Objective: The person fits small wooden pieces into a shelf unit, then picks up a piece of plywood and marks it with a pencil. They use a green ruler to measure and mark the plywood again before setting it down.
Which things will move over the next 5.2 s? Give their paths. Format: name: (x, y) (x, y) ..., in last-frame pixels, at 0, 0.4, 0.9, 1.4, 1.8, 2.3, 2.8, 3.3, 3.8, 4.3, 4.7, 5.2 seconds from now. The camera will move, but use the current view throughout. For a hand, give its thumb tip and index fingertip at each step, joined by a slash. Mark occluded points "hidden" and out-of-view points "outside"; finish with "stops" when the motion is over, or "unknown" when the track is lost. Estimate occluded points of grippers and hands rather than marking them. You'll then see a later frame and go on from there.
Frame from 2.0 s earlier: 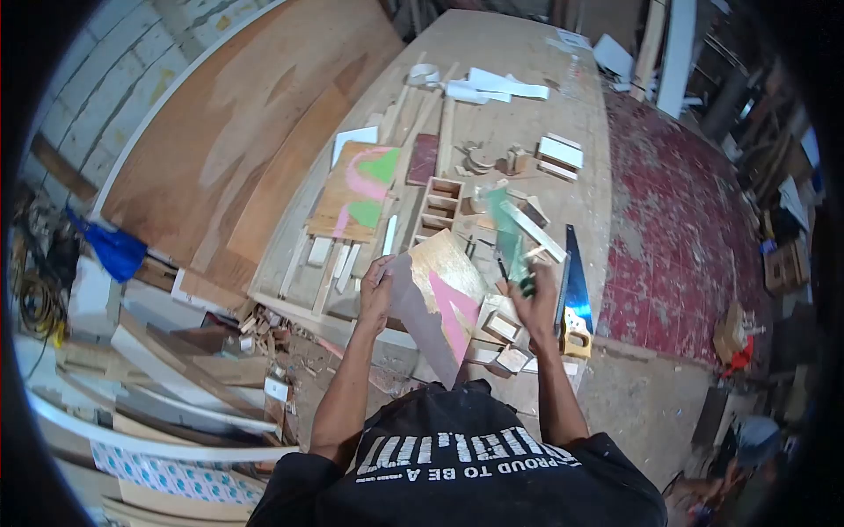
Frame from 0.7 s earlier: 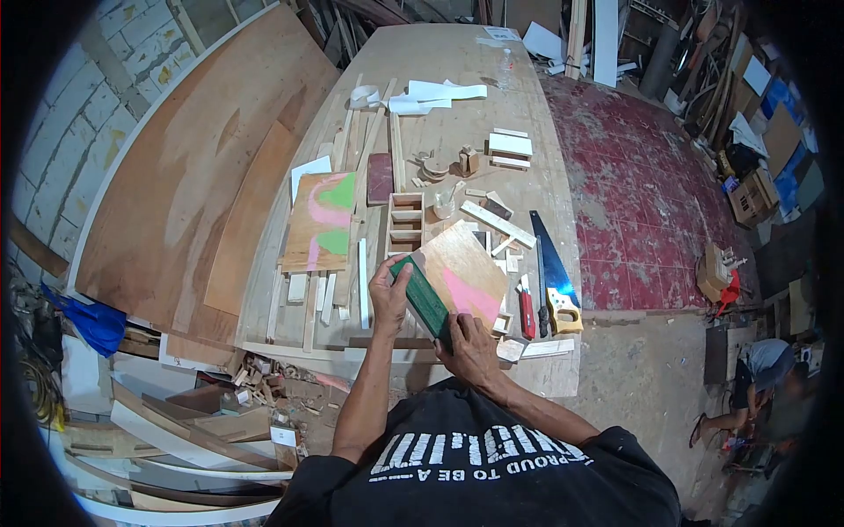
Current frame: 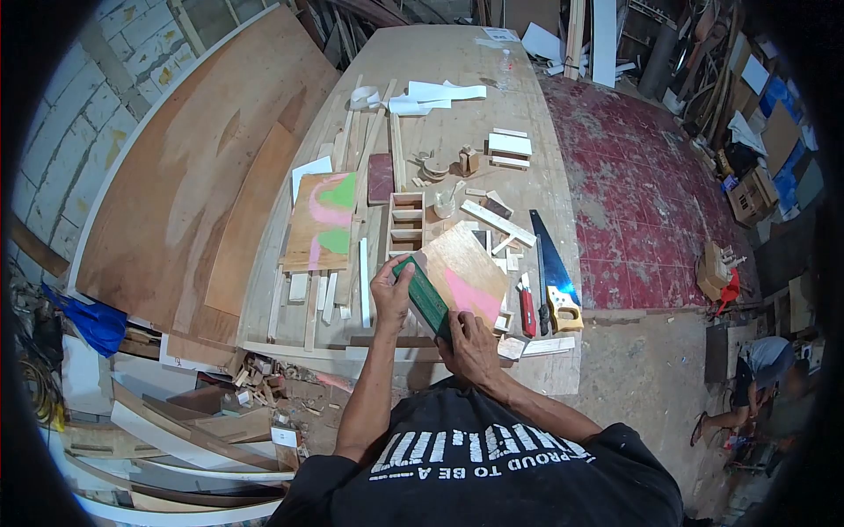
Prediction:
plywood piece with pink and grey paint: (458, 281) (459, 280) (458, 279) (460, 281) (436, 292) (435, 302) (434, 308) (448, 304) (460, 308) (462, 310) (457, 299) (460, 306)
green ruler: (425, 299) (426, 296) (427, 295) (428, 296) (422, 315) (418, 327) (419, 330) (433, 328) stops
black pencil: (484, 266) (484, 266) (484, 266) (484, 266) (484, 266) (481, 268) (501, 271) (487, 271) (440, 280) (438, 282) (469, 338) (476, 349)
left hand: (413, 266)/(410, 257) (416, 265)/(410, 255) (416, 263)/(411, 255) (415, 265)/(409, 261) (397, 273)/(391, 270) (389, 281)/(376, 282) (391, 286)/(379, 285) (407, 278)/(400, 271) (410, 277)/(405, 269) (414, 276)/(410, 268) stops
right hand: (443, 343)/(455, 310) (445, 341)/(456, 309) (446, 341)/(457, 309) (446, 340)/(457, 308) (459, 326)/(468, 304) (488, 281)/(493, 280) (495, 278)/(500, 277) (477, 267)/(466, 265) (427, 284)/(424, 274) (426, 284)/(422, 275) (459, 336)/(451, 327) (475, 354)/(473, 350)

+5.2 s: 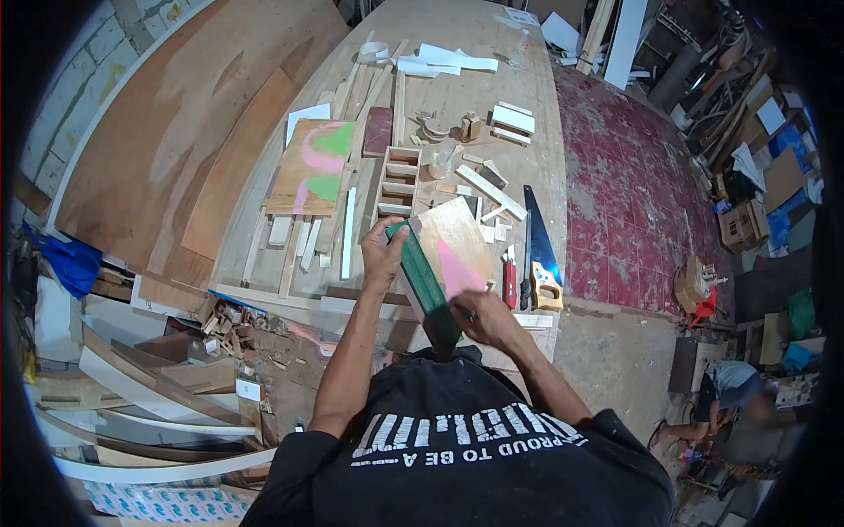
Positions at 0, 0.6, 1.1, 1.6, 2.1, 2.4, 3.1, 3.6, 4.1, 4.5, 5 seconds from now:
plywood piece with pink and grey paint: (448, 263) (446, 269) (449, 260) (449, 280) (442, 265) (436, 266) (417, 250) (408, 237) (430, 241) (459, 245) (431, 250)
green ruler: (423, 283) (423, 284) (426, 278) (428, 287) (421, 286) (418, 282) (403, 276) (399, 271) (423, 271) (454, 275) (522, 248)
black pencil: (460, 310) (477, 340) (473, 312) (428, 224) (456, 291) (495, 346) (479, 310) (480, 316) (503, 304) (529, 309) (570, 310)
left hand: (407, 228)/(404, 221) (404, 224)/(402, 219) (413, 222)/(411, 217) (410, 228)/(406, 221) (401, 230)/(398, 224) (399, 227)/(396, 222) (374, 224)/(369, 217) (349, 219)/(345, 214) (376, 228)/(368, 217) (420, 245)/(409, 227) (378, 250)/(381, 246)
right hand: (459, 314)/(458, 310) (476, 342)/(476, 336) (469, 319)/(466, 314) (425, 231)/(420, 223) (448, 293)/(446, 289) (490, 351)/(482, 343) (454, 301)/(471, 282) (457, 304)/(455, 299) (481, 293)/(477, 292) (511, 295)/(506, 295) (559, 290)/(554, 290)

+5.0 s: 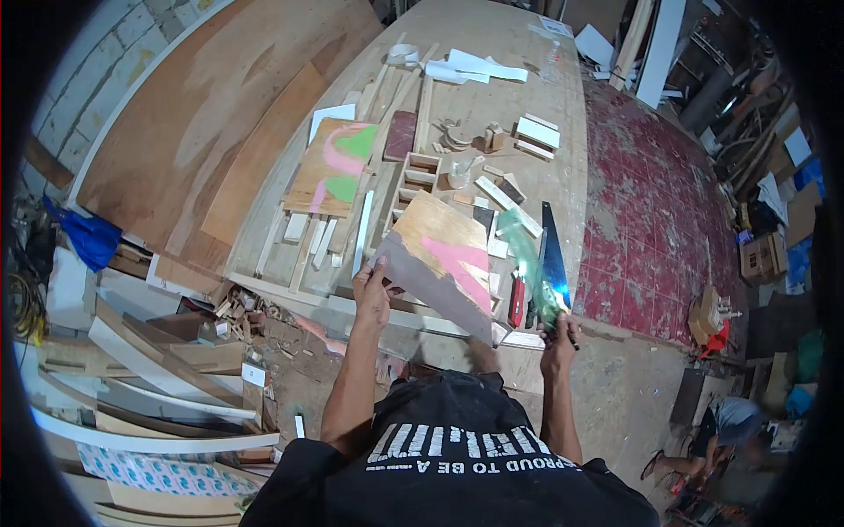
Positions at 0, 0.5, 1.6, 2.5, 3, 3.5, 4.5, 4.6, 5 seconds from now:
plywood piece with pink and grey paint: (437, 263) (408, 285) (416, 303) (408, 289) (389, 285) (390, 310) (359, 361) (367, 351) (404, 347)
green ruler: (530, 267) (520, 250) (485, 228) stops
black pencil: (571, 336) hidden hidden (470, 265) (451, 236) stops
long white wooden strip: (433, 324) hidden hidden hidden (423, 307) (512, 330) (447, 335) (456, 336) (529, 338)
small wooden tray piece: (497, 333) (497, 333) (497, 333) (497, 333) (497, 333) (491, 332) (440, 326) stops
left hand: (383, 258)/(388, 254) (364, 254)/(368, 252) (393, 310)/(390, 289) (386, 292)/(386, 279) (366, 289)/(366, 275) (374, 313)/(365, 303) (340, 372)/(335, 365) (348, 361)/(342, 353) (383, 354)/(372, 341)
right hand: (562, 314)/(558, 314) (527, 285)/(527, 284) (462, 276)/(455, 277) (468, 265)/(472, 256) (485, 344)/(487, 337) (546, 354)/(555, 336) (503, 346)/(506, 338) (502, 351)/(505, 338) (555, 334)/(560, 324)

